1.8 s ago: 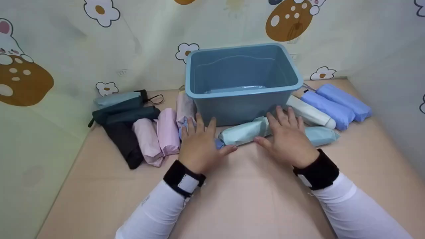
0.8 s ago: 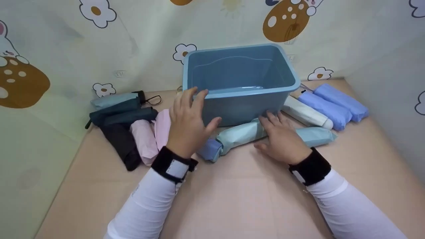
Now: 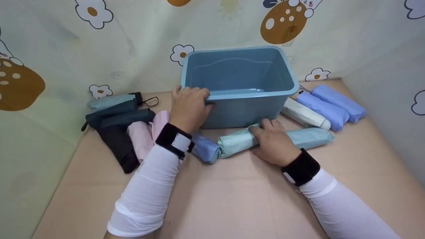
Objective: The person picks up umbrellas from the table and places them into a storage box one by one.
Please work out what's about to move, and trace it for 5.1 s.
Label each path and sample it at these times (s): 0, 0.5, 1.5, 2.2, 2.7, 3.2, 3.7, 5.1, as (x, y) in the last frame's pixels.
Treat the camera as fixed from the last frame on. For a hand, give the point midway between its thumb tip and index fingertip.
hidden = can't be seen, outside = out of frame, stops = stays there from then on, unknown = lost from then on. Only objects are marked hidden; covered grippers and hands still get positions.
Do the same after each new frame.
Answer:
mint green folded umbrella: (243, 140) (244, 145) (253, 74) (259, 85) hidden hidden hidden (254, 90)
right hand: (249, 142) (248, 143) (256, 79) (262, 77) (266, 85) (261, 86) stops

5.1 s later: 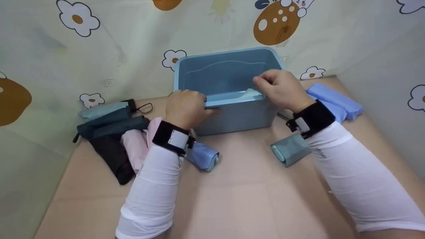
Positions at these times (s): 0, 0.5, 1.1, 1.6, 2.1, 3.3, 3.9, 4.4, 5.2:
teal folded umbrella: (296, 148) (296, 148) (300, 146) (299, 148) (292, 149) (261, 109) (228, 88) (230, 87) (232, 88)
right hand: (256, 88) (293, 106) (306, 136) (305, 144) (275, 151) (263, 97) (223, 86) (226, 86) (229, 88)

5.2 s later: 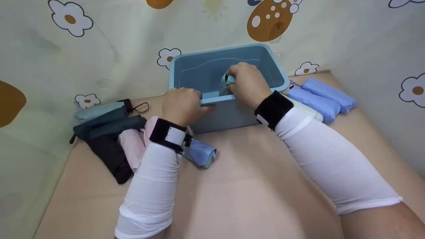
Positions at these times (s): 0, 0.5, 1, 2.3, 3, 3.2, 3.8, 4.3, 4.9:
teal folded umbrella: (226, 84) (232, 87) (226, 90) (209, 92) stops
off-white folded umbrella: (305, 110) (305, 110) (305, 110) (305, 110) (305, 110) (305, 110) (305, 110) (290, 106) (290, 107)
right hand: (224, 85) (231, 85) (228, 88) (228, 88) (235, 80) (253, 76) (286, 76) (283, 101) (288, 109)

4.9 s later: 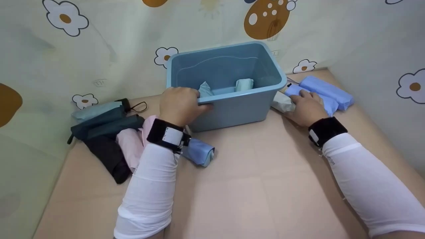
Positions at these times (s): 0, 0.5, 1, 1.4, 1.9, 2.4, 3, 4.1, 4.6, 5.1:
off-white folded umbrella: (287, 105) (287, 107) (289, 108) (290, 110) (293, 103) (307, 73) (296, 58) (234, 79) (232, 82) (232, 84)
right hand: (286, 106) (290, 111) (299, 120) (299, 123) (299, 101) (317, 78) (306, 67) (241, 77) (240, 77) (241, 81)

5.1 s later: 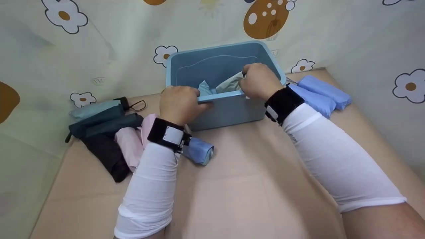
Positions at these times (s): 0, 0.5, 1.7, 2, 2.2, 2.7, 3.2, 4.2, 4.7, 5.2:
right hand: (240, 80) (238, 83) (242, 89) (240, 89) (239, 89) (236, 86) (238, 83) (235, 88) stops

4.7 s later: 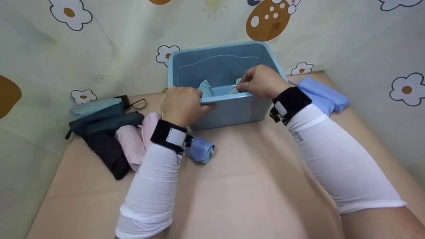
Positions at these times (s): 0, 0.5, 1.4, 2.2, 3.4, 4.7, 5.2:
off-white folded umbrella: (234, 91) (233, 91) (228, 92) (221, 90) stops
right hand: (237, 91) (239, 88) (239, 90) (239, 93) (244, 84) (287, 84) (276, 102)

